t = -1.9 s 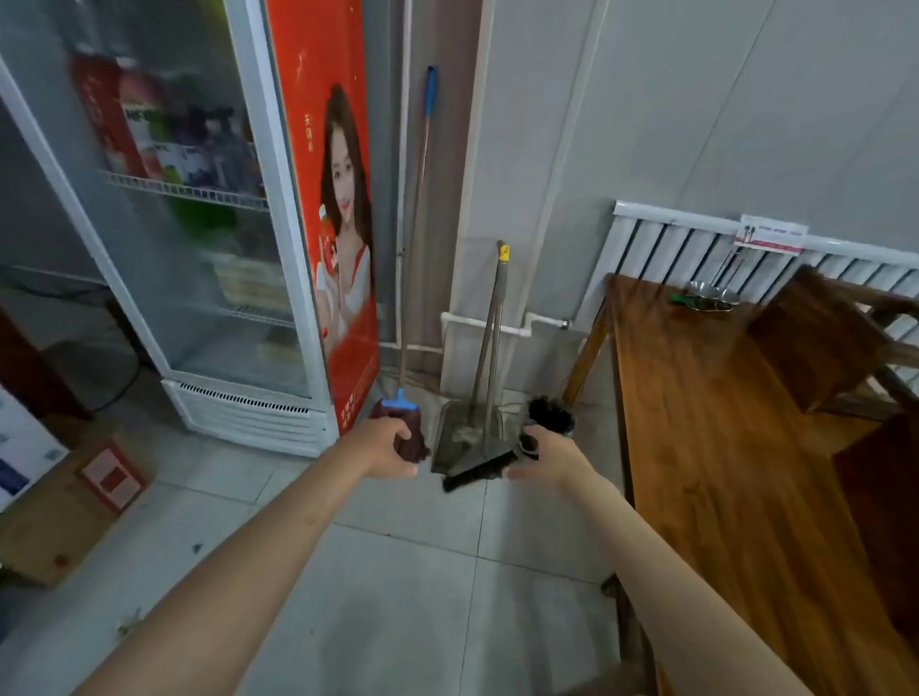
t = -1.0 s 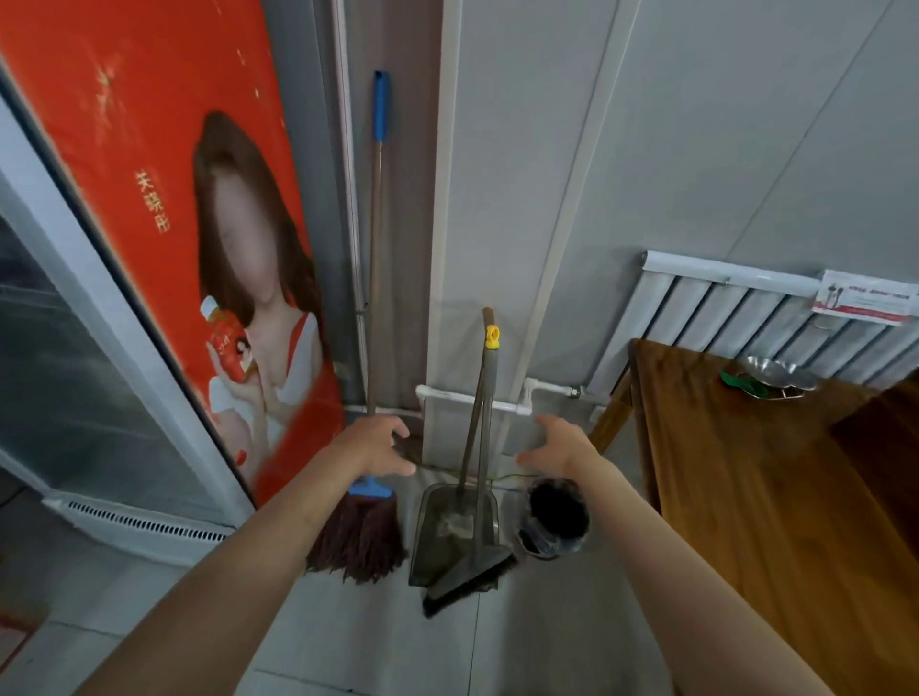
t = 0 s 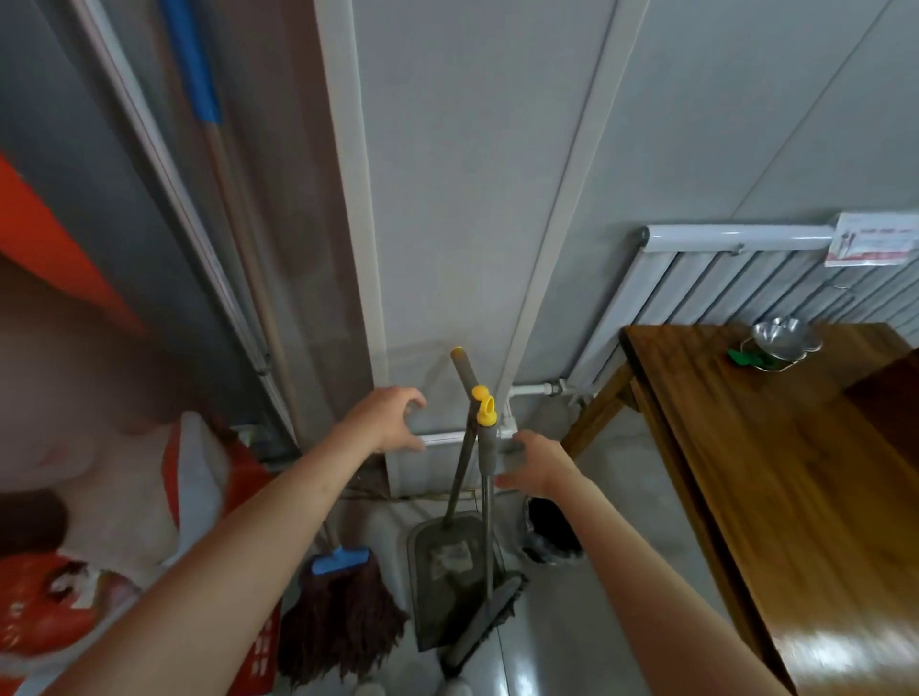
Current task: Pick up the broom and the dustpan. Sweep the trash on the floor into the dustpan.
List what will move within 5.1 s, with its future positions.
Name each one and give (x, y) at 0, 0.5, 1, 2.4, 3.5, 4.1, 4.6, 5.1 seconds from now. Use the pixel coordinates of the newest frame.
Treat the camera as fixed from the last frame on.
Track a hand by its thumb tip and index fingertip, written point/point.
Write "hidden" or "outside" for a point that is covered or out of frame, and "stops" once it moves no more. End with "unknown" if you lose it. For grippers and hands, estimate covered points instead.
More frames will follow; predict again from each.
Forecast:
grey broom with yellow tip: (488, 552) (491, 561) (495, 569) (526, 588) (538, 687) outside outside outside
grey long-handled dustpan: (448, 568) (448, 568) (437, 508) outside outside outside outside outside
left hand: (428, 447)/(425, 403) (452, 402)/(466, 368) (472, 396)/(480, 379) (518, 588)/(496, 551) outside outside outside outside
right hand: (493, 480)/(516, 436) (471, 459)/(491, 436) (487, 463)/(494, 451) outside outside outside outside outside

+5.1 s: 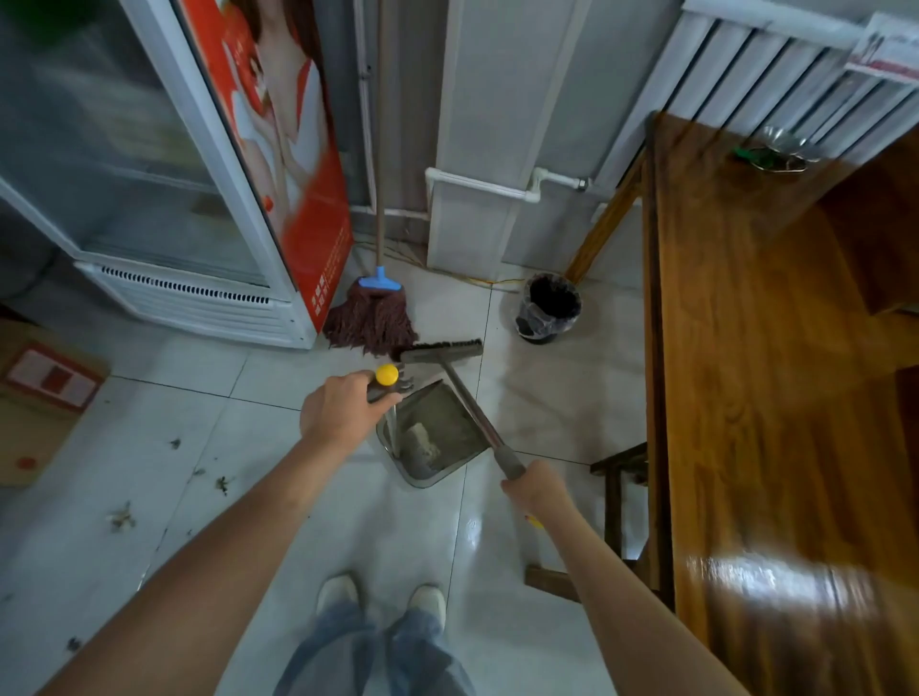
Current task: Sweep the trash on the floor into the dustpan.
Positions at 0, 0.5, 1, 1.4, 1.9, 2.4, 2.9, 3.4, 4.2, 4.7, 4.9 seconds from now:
grey broom with yellow tip: (474, 408) (395, 438) (288, 522) (189, 626) outside outside outside (2, 597) outside outside outside
grey long-handled dustpan: (429, 433) (333, 484) (160, 591) outside outside outside outside outside outside outside outside
left hand: (401, 392)/(376, 386) (289, 424)/(269, 417) (80, 534)/(68, 524) outside outside outside outside outside outside outside outside
right hand: (510, 481)/(523, 482) (438, 528)/(452, 534) (325, 624)/(345, 626) outside outside outside outside/(76, 686) outside/(91, 670) (32, 674)/(78, 677) (38, 597)/(82, 586) (36, 577)/(75, 567)

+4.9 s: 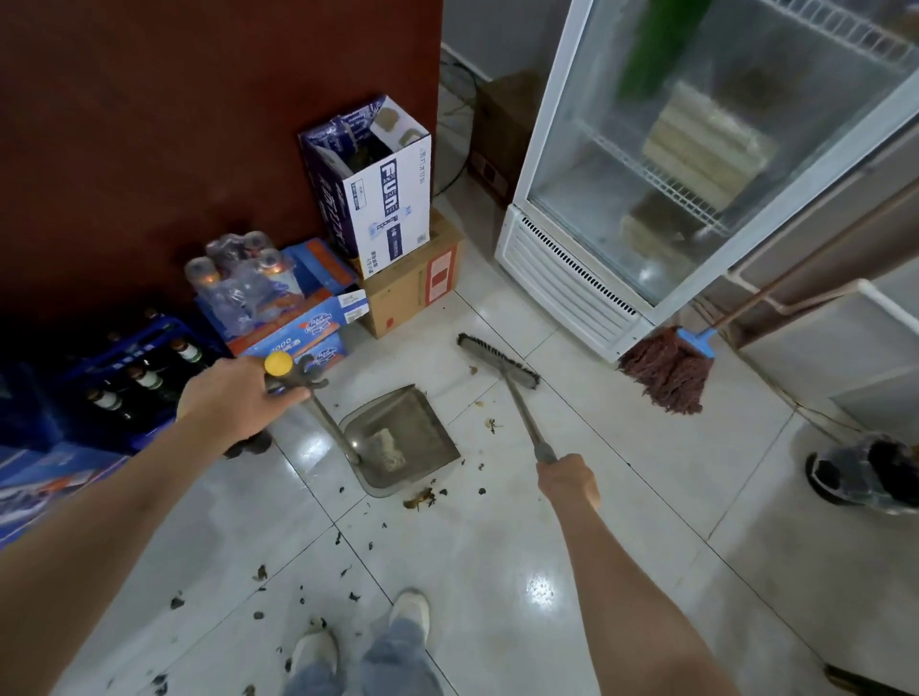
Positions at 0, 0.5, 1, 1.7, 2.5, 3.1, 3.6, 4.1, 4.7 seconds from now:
grey broom with yellow tip: (521, 406) (492, 428) (428, 477) (444, 485) (371, 538) (443, 515) (365, 567) (301, 564) (320, 473)
grey long-handled dustpan: (398, 439) (366, 441) (277, 470) (265, 475) (210, 506) (257, 504) (207, 518) (98, 531) (114, 507)
left hand: (309, 386)/(271, 380) (276, 398)/(244, 395) (196, 409)/(165, 403) (181, 416)/(146, 410) (165, 423)/(136, 411) (186, 419)/(159, 397) (147, 436)/(122, 422) (44, 441)/(29, 423) (47, 430)/(8, 420)
right hand: (544, 465)/(558, 472) (524, 494)/(534, 504) (457, 545)/(468, 576) (449, 570)/(458, 589) (371, 651)/(358, 671) (442, 603)/(443, 611) (356, 651)/(350, 680) (270, 664)/(266, 672) (322, 555)/(327, 569)

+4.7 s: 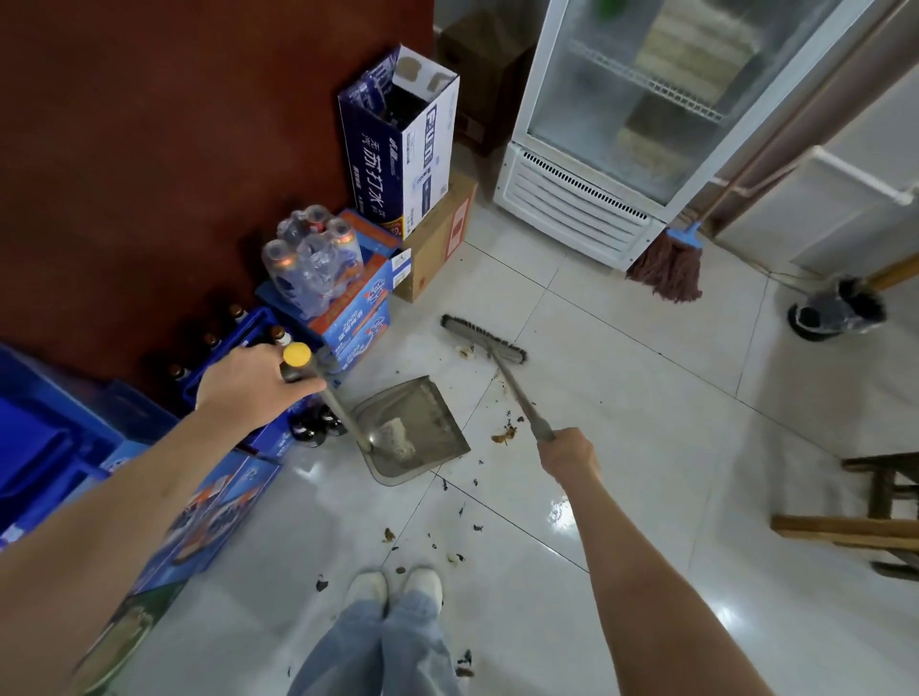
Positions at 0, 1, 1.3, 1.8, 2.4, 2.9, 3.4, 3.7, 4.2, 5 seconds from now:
grey broom with yellow tip: (513, 382) (491, 497) (535, 474) (535, 504) (470, 565) (473, 516) (453, 525) (452, 576) (469, 566) (456, 621)
grey long-handled dustpan: (408, 429) (353, 535) (377, 528) (373, 536) (313, 595) (321, 596) (323, 629) (308, 662) (285, 688) outside
pile of dry leaf scraps: (505, 429) (505, 429) (505, 429) (505, 429) (505, 429) (505, 429) (505, 429) (468, 541) (420, 547) (410, 578)
left hand: (330, 379)/(288, 380) (273, 458)/(219, 474) (289, 460)/(235, 479) (284, 474)/(236, 494) (239, 516)/(190, 531) (231, 543)/(184, 565) (208, 589)/(147, 626) (190, 622)/(151, 635) (184, 634)/(129, 663) (174, 629)/(114, 648)
right hand: (547, 441)/(550, 453) (538, 581)/(538, 597) (573, 538)/(578, 554) (557, 552)/(564, 584) (490, 650)/(492, 668) (510, 584)/(511, 602) (504, 585)/(511, 602) (513, 654)/(517, 662) (516, 643)/(525, 664) outside

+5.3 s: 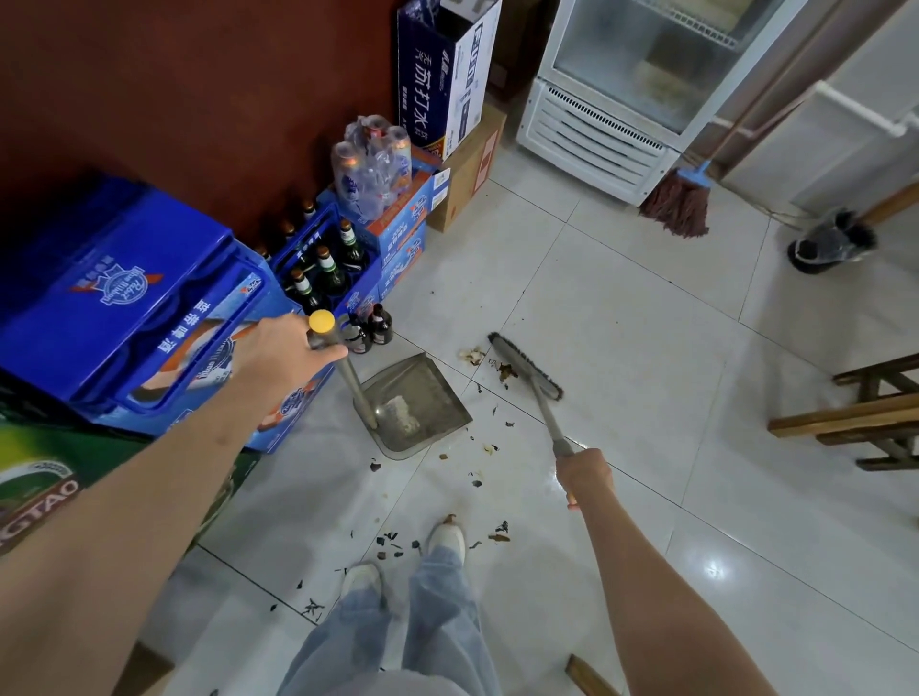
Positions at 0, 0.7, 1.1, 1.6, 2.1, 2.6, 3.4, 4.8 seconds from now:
grey broom with yellow tip: (546, 408) (498, 430) (489, 417) (494, 450) (503, 465) (502, 489) (491, 520) (455, 501)
grey long-handled dustpan: (411, 405) (372, 429) (351, 458) (356, 479) (351, 511) (353, 506) (326, 514) (300, 541)
pile of dry leaf scraps: (494, 366) (457, 391) (453, 395) (454, 415) (456, 436) (445, 433) (425, 442) (411, 468)
left hand: (350, 345)/(308, 354) (320, 369)/(280, 381) (275, 411)/(227, 431) (270, 437)/(230, 456) (277, 451)/(224, 474) (271, 448)/(226, 468) (269, 447)/(227, 459) (247, 477)/(192, 495)
right hand: (561, 452)/(566, 471) (521, 480)/(524, 505) (521, 456)/(531, 479) (543, 508)/(546, 522) (549, 538)/(549, 555) (531, 558)/(536, 575) (504, 592)/(510, 611) (492, 555)/(506, 580)

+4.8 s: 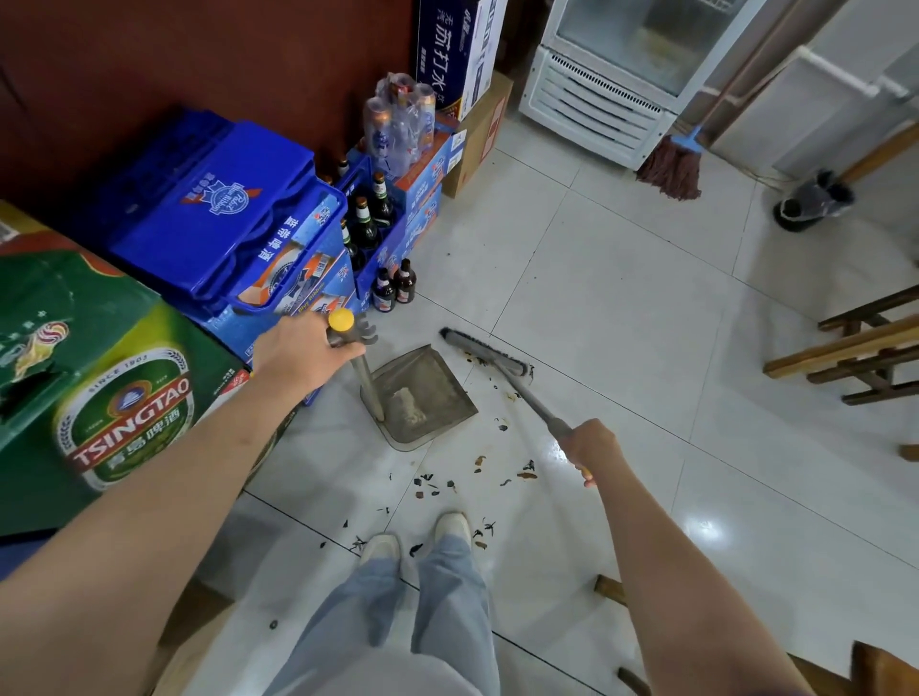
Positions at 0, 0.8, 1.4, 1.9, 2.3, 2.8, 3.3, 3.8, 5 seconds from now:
grey broom with yellow tip: (523, 392) (565, 440) (551, 462) (530, 481) (566, 450) (556, 466) (511, 501) (493, 470) (482, 620)
grey long-handled dustpan: (418, 397) (434, 468) (424, 463) (410, 475) (419, 468) (424, 462) (397, 492) (359, 512) (331, 680)
pile of dry leaf scraps: (485, 362) (505, 418) (492, 416) (481, 437) (489, 431) (489, 431) (462, 456) (455, 452) (441, 610)
left hand: (368, 346)/(329, 355) (377, 399)/(332, 409) (359, 403)/(316, 405) (360, 403)/(324, 412) (363, 397)/(324, 409) (363, 399)/(315, 404) (329, 434)/(294, 444) (279, 447)/(235, 466) (256, 597)/(190, 632)
right hand: (560, 432)/(574, 452) (598, 489)/(612, 524) (570, 518)/(577, 533) (558, 548)/(562, 569) (588, 503)/(595, 525) (574, 518)/(582, 544) (537, 563)/(543, 587) (521, 525)/(529, 540) (517, 687)/outside

